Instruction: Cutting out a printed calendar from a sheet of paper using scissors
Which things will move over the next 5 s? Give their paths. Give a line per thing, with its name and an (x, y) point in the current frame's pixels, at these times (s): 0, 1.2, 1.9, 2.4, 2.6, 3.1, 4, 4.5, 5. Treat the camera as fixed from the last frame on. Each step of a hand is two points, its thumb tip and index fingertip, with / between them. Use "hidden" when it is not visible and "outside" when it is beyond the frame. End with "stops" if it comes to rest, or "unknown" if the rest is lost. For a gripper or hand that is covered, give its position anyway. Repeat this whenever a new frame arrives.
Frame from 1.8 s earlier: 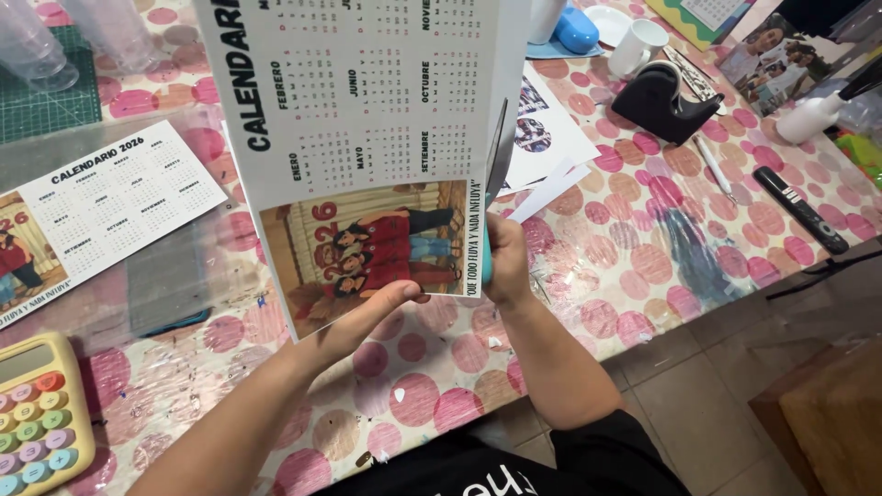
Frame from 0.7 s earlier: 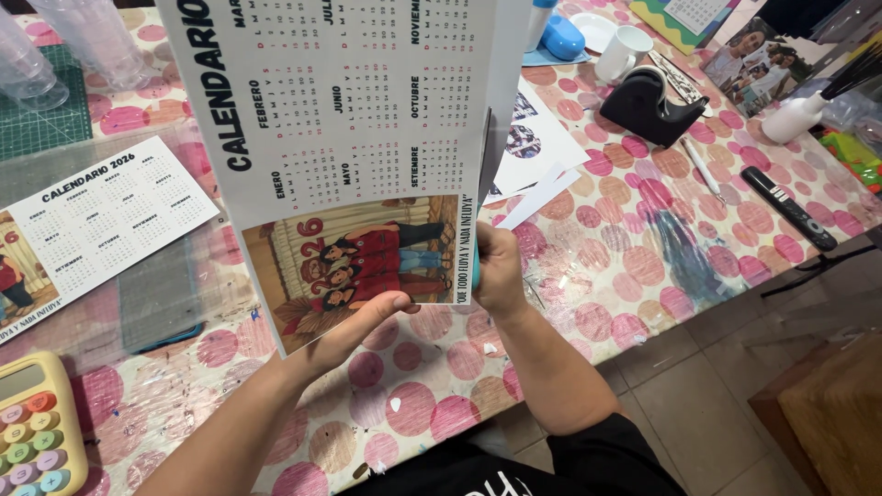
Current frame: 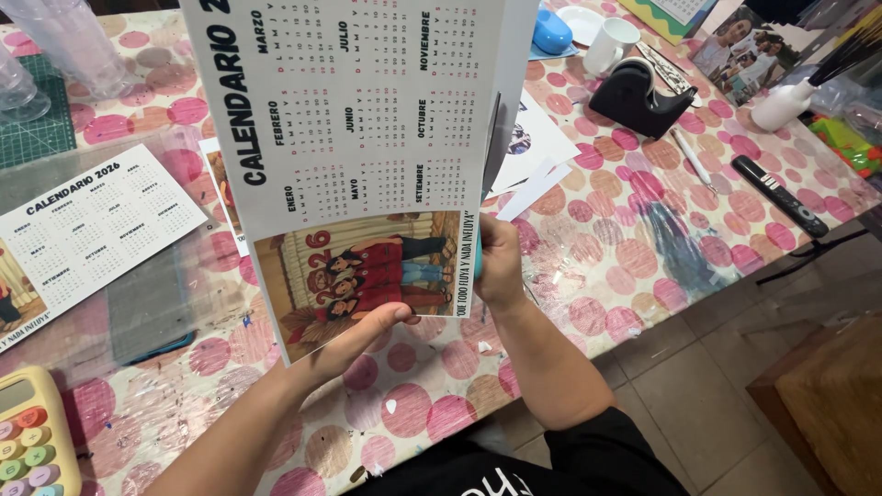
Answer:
printed 2026 calendar sheet: (358, 149) (383, 168) (396, 178) (414, 195) (410, 195) (405, 193) (429, 204) (436, 204) (377, 169)
teal-handled scissors: (487, 179) (506, 176) (520, 170) (540, 164) (542, 156) (540, 147) (565, 136) (572, 142) (578, 147)
left hand: (403, 313)/(419, 322) (406, 328)/(425, 329) (402, 332)/(426, 337) (419, 336)/(435, 347) (424, 334)/(430, 352) (417, 334)/(429, 356) (431, 341)/(434, 337) (429, 339)/(433, 341) (321, 278)/(315, 293)
right hand: (432, 239)/(441, 242) (456, 222)/(458, 221) (467, 211)/(468, 215) (495, 214)/(490, 213) (492, 211)/(487, 205) (485, 212)/(482, 199) (509, 193)/(505, 203) (514, 189)/(508, 206) (559, 149)/(538, 167)

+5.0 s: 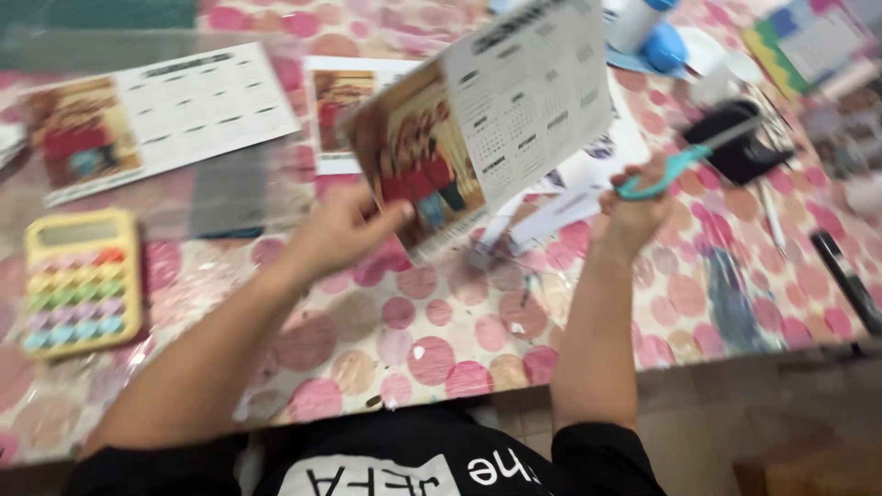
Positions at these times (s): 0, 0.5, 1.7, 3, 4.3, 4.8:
printed 2026 calendar sheet: (482, 127) (120, 104) (196, 151) stops
printed 2026 calendar sheet: (338, 107) (338, 107) (392, 113) (418, 101) (401, 76) (324, 45)
teal-handled scissors: (685, 158) (648, 148) (490, 162) (510, 157) (591, 203) (547, 171)
left hand: (406, 214)/(396, 227) (48, 134)/(57, 133) (349, 138)/(331, 118) (399, 122)/(388, 129) (412, 190)/(406, 223) (388, 155)/(380, 201)
right hand: (664, 155)/(634, 169) (617, 151)/(598, 170) (472, 185)/(495, 165) (484, 180)/(507, 162) (508, 206)/(563, 171) (522, 201)/(509, 193)

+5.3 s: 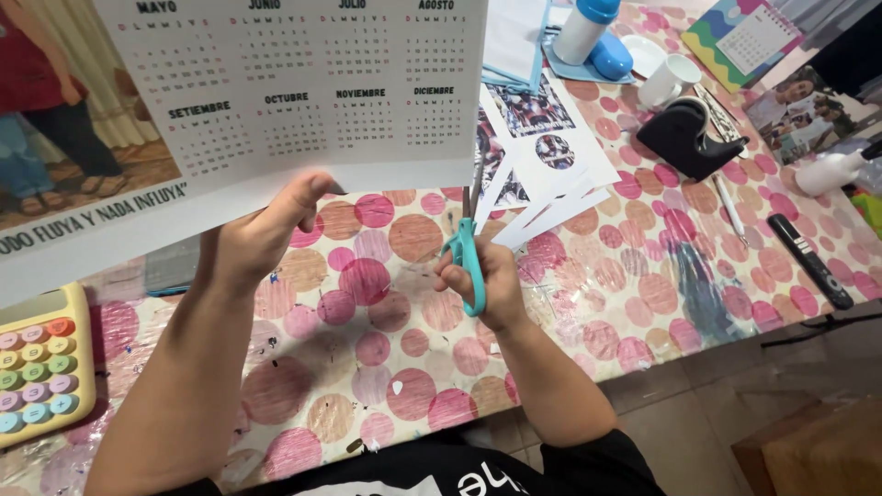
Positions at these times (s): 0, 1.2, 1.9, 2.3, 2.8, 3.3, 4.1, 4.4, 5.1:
printed 2026 calendar sheet: (214, 62) (223, 67) (222, 65) (256, 86) (254, 84) (290, 101) (320, 114) (315, 113) (337, 130)
teal-handled scissors: (469, 227) (471, 222) (472, 219) (489, 220) (489, 221) (508, 220) (531, 213) (534, 213) (555, 206)
left hand: (325, 173)/(321, 223) (330, 182)/(312, 235) (332, 187)/(319, 232) (352, 199)/(349, 235) (354, 200)/(353, 236) (370, 207)/(372, 238) (381, 224)/(388, 250) (379, 232)/(387, 257) (383, 251)/(396, 274)
right hand: (440, 269)/(437, 266) (441, 258)/(440, 267) (438, 254)/(442, 270) (453, 247)/(457, 263) (453, 245)/(457, 261) (467, 242)/(470, 247) (485, 232)/(486, 223) (481, 237)/(482, 225) (508, 229)/(504, 224)

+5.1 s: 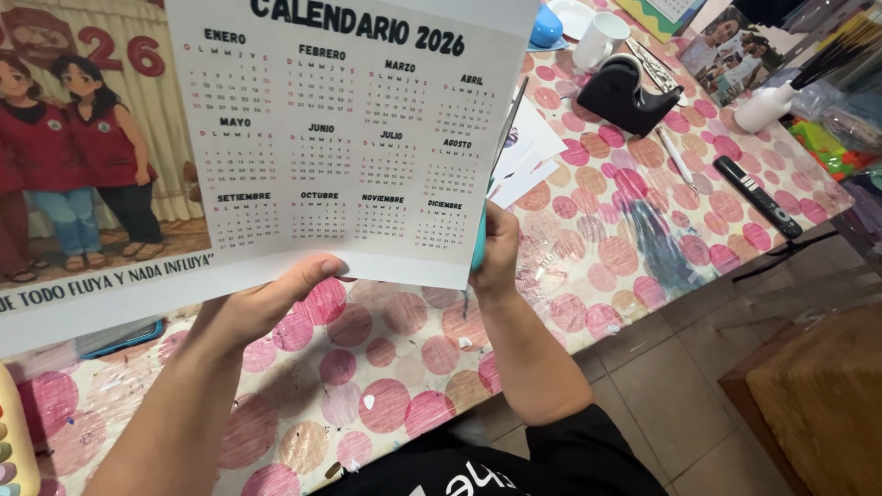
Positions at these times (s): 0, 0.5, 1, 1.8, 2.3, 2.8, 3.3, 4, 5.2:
printed 2026 calendar sheet: (248, 149) (243, 150) (274, 161) (283, 160) (284, 152) (265, 133) (296, 81) (147, 107) (172, 92)
teal-handled scissors: (489, 190) (491, 188) (509, 190) (520, 183) (518, 180) (518, 171) (509, 200) (385, 239) (391, 235)
left hand: (324, 266)/(344, 287) (322, 269)/(346, 287) (330, 268)/(356, 289) (327, 278)/(356, 296) (330, 279)/(359, 287) (253, 259)/(263, 231) (321, 259)/(339, 244) (263, 216)/(273, 232) (296, 214)/(308, 225)
right hand: (446, 222)/(443, 217) (444, 221)/(441, 225) (465, 216)/(462, 221) (479, 212)/(475, 224) (490, 200)/(480, 220) (448, 208)/(470, 152) (420, 215)/(466, 169) (370, 288)/(371, 286) (373, 274)/(379, 287)

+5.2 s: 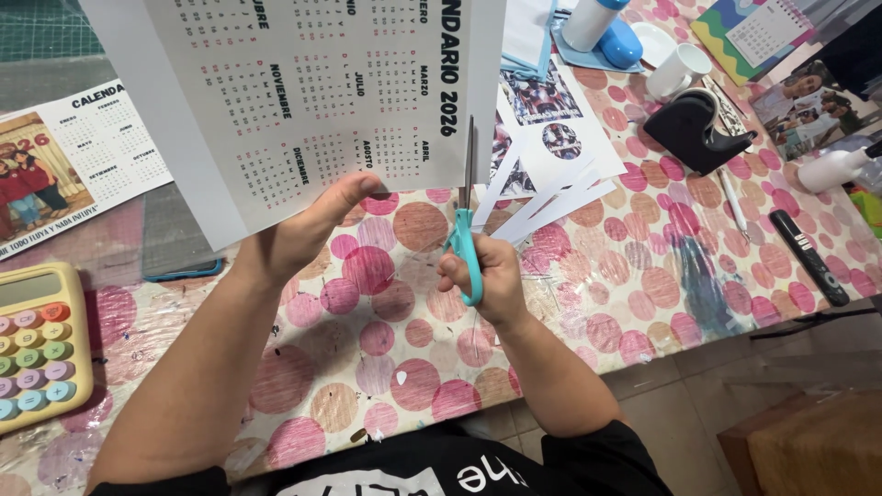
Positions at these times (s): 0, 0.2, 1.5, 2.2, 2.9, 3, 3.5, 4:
printed 2026 calendar sheet: (303, 41) (298, 33) (342, 20) (373, 21) (374, 19) (374, 18) (367, 18) (447, 44)
teal-handled scissors: (463, 220) (462, 217) (488, 210) (504, 202) (507, 202) (507, 201) (510, 199) (545, 194)
left hand: (387, 182)/(391, 195) (390, 181)/(392, 194) (419, 216)/(415, 225) (430, 234)/(428, 239) (425, 232)/(424, 236) (424, 232)/(424, 238) (362, 198)/(386, 217) (429, 254)/(438, 263)
right hand: (439, 255)/(440, 268) (438, 255)/(439, 269) (448, 240)/(449, 258) (459, 235)/(460, 244) (456, 235)/(462, 248) (457, 234)/(461, 248) (517, 243)/(486, 267) (488, 220)/(494, 222)

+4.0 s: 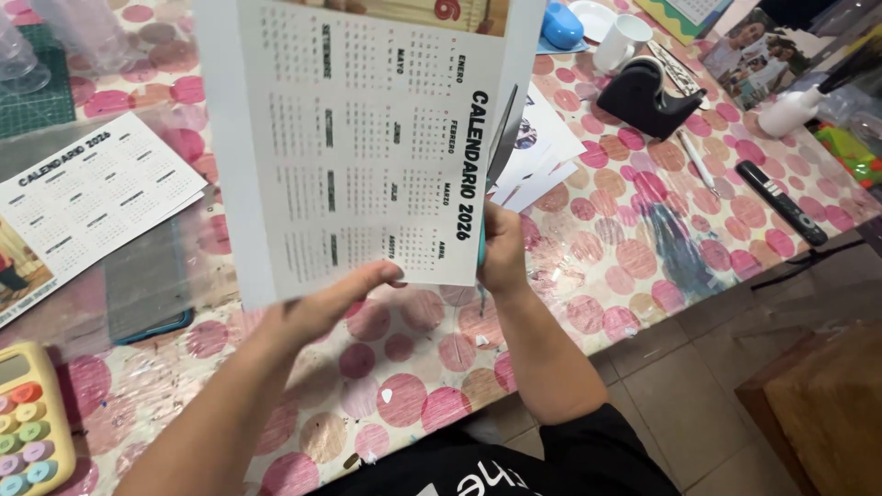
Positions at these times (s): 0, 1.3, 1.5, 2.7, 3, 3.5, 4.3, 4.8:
printed 2026 calendar sheet: (365, 62) (358, 71) (357, 70) (354, 106) (271, 175) (290, 197) (307, 204) (302, 203)
teal-handled scissors: (488, 190) (495, 192) (497, 192) (493, 180) (415, 231) (418, 226) (428, 217) (427, 215)
left hand: (386, 268)/(403, 275) (394, 284)/(411, 291) (396, 283)/(411, 292) (384, 305)/(405, 298) (347, 356)/(366, 371) (356, 373)/(380, 373) (365, 367)/(368, 386) (352, 380)/(379, 371)
right hand: (436, 226)/(445, 226) (444, 225)/(457, 238) (444, 223)/(455, 237) (446, 224)/(456, 229) (387, 270)/(384, 251) (390, 270)/(386, 260) (399, 258)/(396, 251) (400, 259)/(395, 248)

